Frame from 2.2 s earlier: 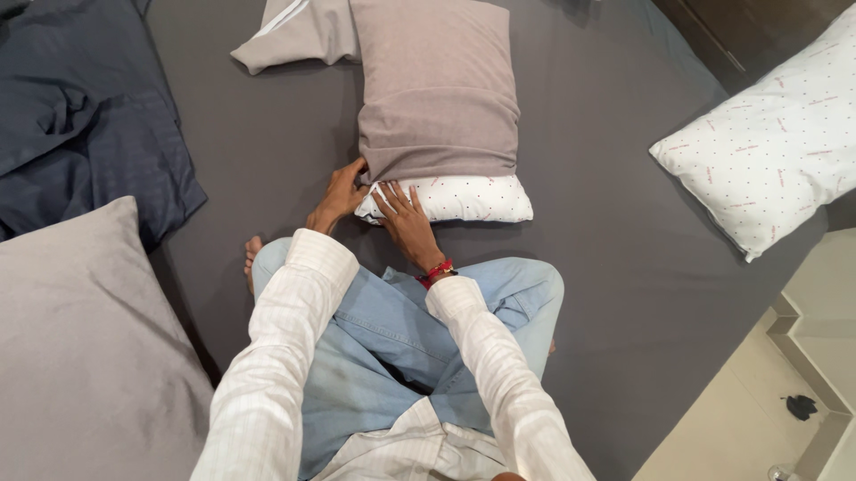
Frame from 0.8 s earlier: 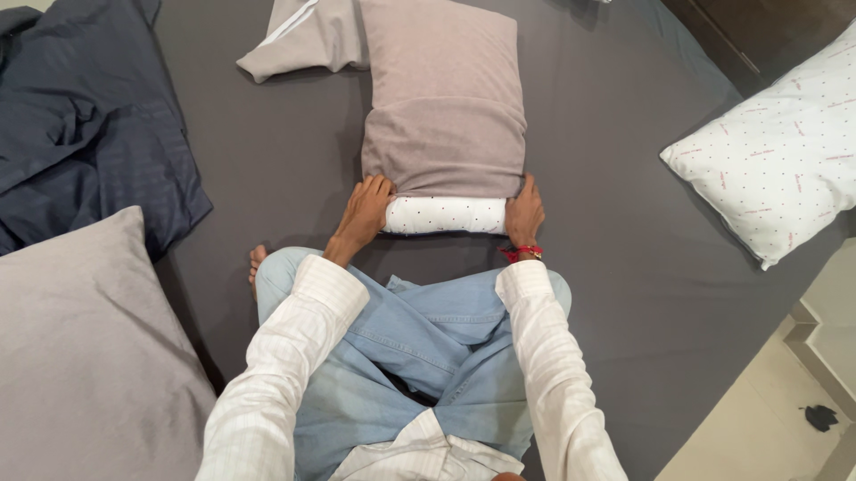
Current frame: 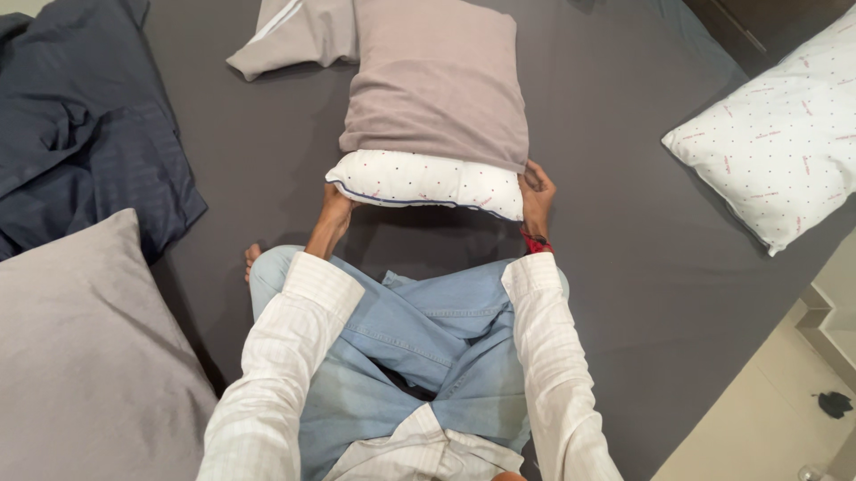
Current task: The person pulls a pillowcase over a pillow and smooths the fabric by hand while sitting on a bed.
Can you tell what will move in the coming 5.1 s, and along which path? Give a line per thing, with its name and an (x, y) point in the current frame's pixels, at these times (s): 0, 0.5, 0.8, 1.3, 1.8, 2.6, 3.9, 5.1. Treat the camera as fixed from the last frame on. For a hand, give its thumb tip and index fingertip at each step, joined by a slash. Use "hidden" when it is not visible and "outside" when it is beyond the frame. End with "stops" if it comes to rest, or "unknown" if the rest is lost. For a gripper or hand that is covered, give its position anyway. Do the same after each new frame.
taupe pillowcase: (437, 83) (443, 89) (441, 96) (438, 100) (441, 101) (442, 94) (436, 110) (433, 115)
white dotted pillow: (427, 180) (436, 193) (429, 202) (428, 208) (425, 211) (431, 192) (424, 222) (428, 230)
left hand: (359, 179)/(358, 166) (378, 190)/(366, 165) (370, 187)/(353, 167) (362, 196)/(352, 178) (347, 200)/(344, 171) (347, 199)/(337, 166) (366, 225)/(362, 179) (388, 215)/(388, 206)
right hand: (515, 176)/(520, 159) (521, 191)/(523, 176) (510, 197)/(514, 180) (508, 204)/(513, 191) (501, 208)/(508, 183) (515, 201)/(522, 170) (491, 230)/(499, 202) (469, 224)/(472, 208)

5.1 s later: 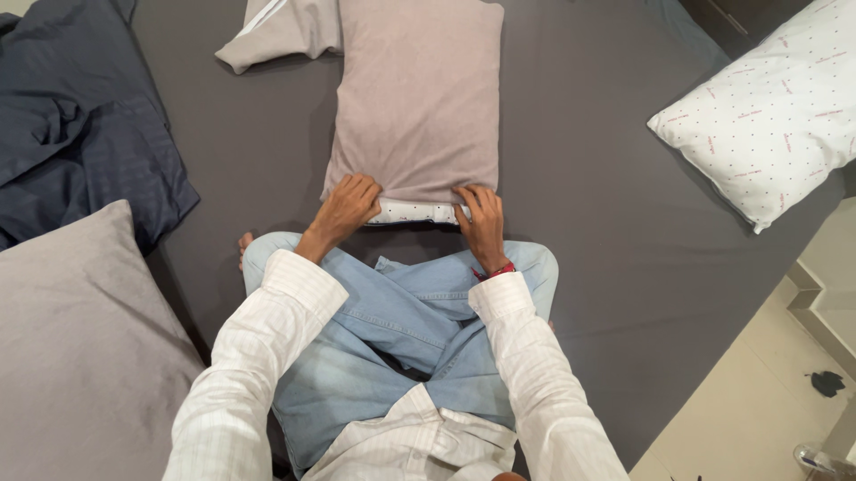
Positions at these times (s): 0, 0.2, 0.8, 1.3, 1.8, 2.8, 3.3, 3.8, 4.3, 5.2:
white dotted pillow: (416, 212) (419, 213) (401, 208) (408, 211) (413, 211) (407, 196) (402, 206) (415, 211) (381, 206) (421, 199)
left hand: (377, 199)/(377, 190) (382, 204)/(377, 196) (332, 198)/(335, 174) (341, 205)/(337, 179) (340, 195)/(339, 171) (332, 171)/(325, 154) (324, 197)/(316, 169) (351, 205)/(349, 151) (459, 220)/(473, 185) (387, 190)/(389, 154)
right hand: (456, 205)/(458, 190) (456, 202)/(457, 193) (461, 201)/(466, 185) (479, 205)/(481, 183) (486, 204)/(492, 187) (486, 196)/(480, 183) (485, 213)/(491, 193) (484, 219)/(489, 204) (484, 218)/(489, 199) (518, 200)/(520, 179)

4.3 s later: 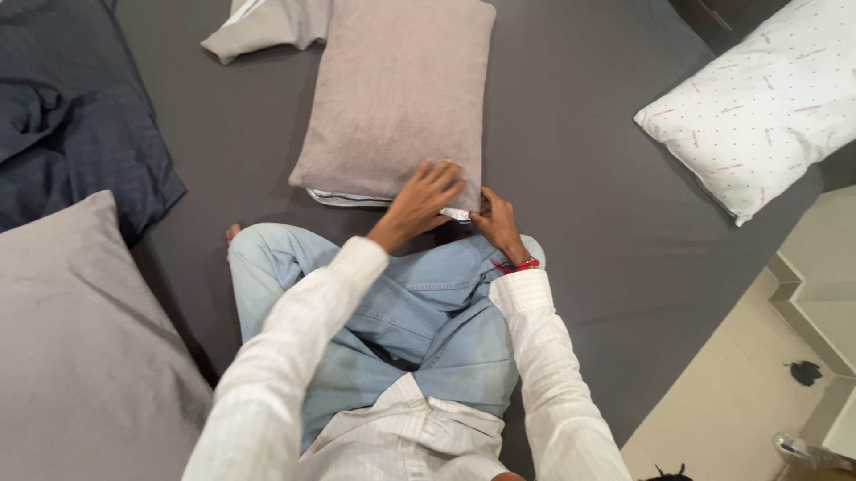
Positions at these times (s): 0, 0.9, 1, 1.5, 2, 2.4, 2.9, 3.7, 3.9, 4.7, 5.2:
white dotted pillow: (368, 200) (409, 194) (404, 196) hidden hidden hidden hidden hidden hidden hidden hidden
left hand: (447, 216)/(462, 180) (375, 184)/(376, 147) (351, 191)/(343, 156) (325, 189)/(317, 159) (327, 197)/(316, 176) (329, 196)/(314, 182) (323, 195)/(309, 183) (316, 195)/(317, 193) (314, 193)/(309, 186) (316, 193)/(307, 177) (319, 195)/(313, 187)
right hand: (473, 214)/(478, 194) (507, 196)/(509, 174) (500, 201)/(501, 177) (484, 206)/(489, 186) (472, 213)/(464, 193) (350, 239)/(333, 206) (357, 248)/(350, 215) (498, 195)/(489, 197) (455, 221)/(447, 213) (318, 209)/(327, 203) (325, 207)/(330, 203)

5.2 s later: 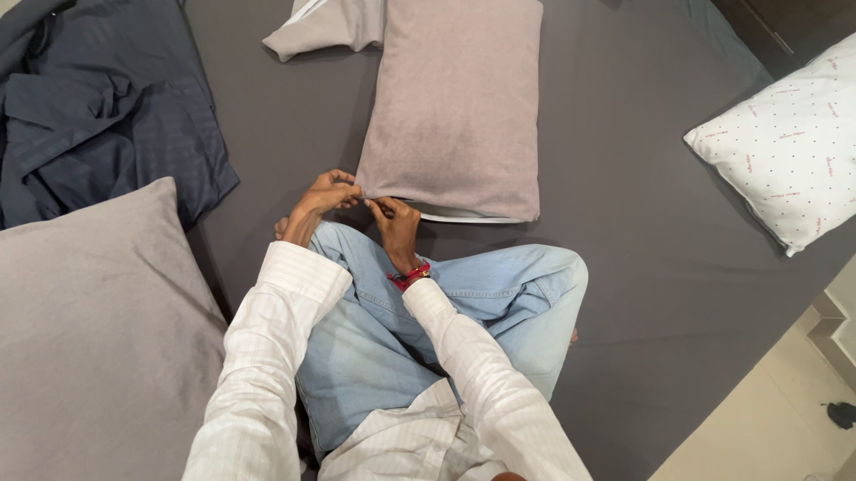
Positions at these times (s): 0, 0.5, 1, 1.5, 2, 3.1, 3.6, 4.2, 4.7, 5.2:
left hand: (359, 189)/(354, 181) (362, 188)/(352, 176) (357, 183)/(326, 168) (348, 176)/(313, 163) (394, 192)/(401, 181) (403, 170)/(405, 165) (390, 168)/(392, 165) (437, 197)/(442, 184) (431, 193)/(429, 190) (387, 157)/(377, 147)
right hand: (368, 202)/(373, 198) (367, 206)/(371, 204) (372, 203)/(379, 203) (386, 204)/(393, 205) (407, 196)/(408, 192) (406, 181)/(415, 176) (417, 186)/(420, 187) (454, 195)/(459, 196) (499, 198)/(502, 198) (516, 198)/(536, 196)

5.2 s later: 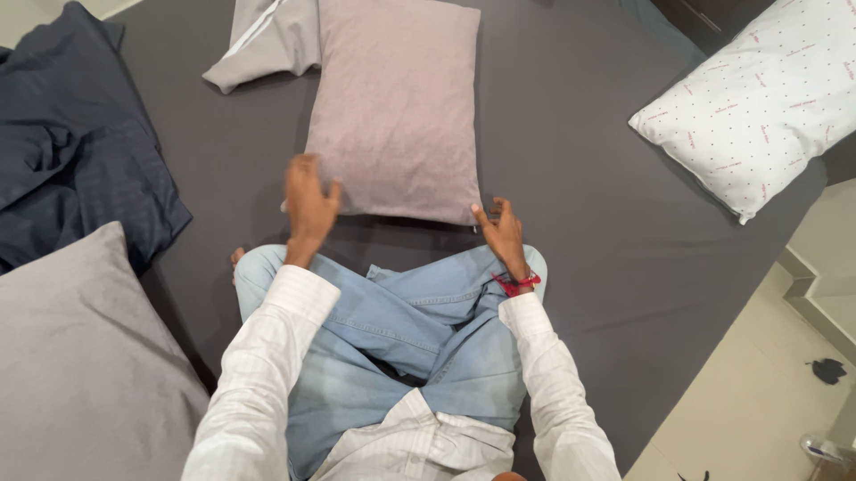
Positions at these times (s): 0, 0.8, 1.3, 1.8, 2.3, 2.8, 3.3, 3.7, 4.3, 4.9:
taupe pillowcase: (396, 112) (420, 125) (420, 124) (425, 110) (422, 122) (420, 125) (421, 128) (419, 132) (419, 133) (422, 126)
left hand: (340, 180)/(329, 171) (329, 207)/(323, 206) (423, 148)/(418, 105) (430, 157)/(417, 111) (432, 160)/(404, 109) (418, 146)/(389, 100) (428, 84)/(426, 56) (428, 101)/(409, 63) (427, 107)/(403, 65) (419, 150)/(393, 98)
right hand: (475, 206)/(495, 202) (496, 221)/(502, 217) (432, 148)/(451, 119) (427, 150)/(450, 116) (426, 153)/(449, 122) (442, 158)/(471, 128) (427, 85)/(442, 51) (422, 106)/(450, 69) (420, 114)/(452, 77) (427, 147)/(463, 107)

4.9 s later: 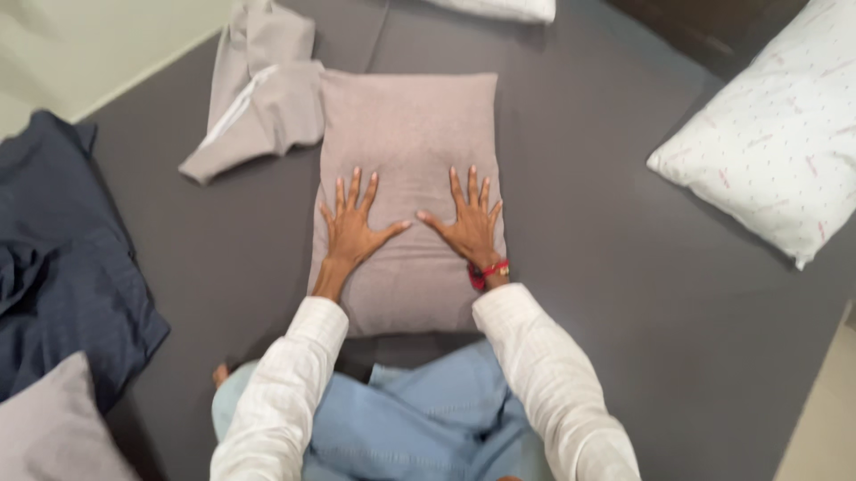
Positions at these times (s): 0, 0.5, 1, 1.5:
taupe pillowcase: (408, 200) (408, 202) (414, 279) (423, 347)
left hand: (407, 227)/(374, 173) (366, 225)/(329, 200) (322, 284)/(299, 287) (367, 264)/(365, 245)
right hand: (417, 222)/(452, 174) (443, 231)/(482, 196) (506, 268)/(523, 264) (466, 259)/(475, 231)

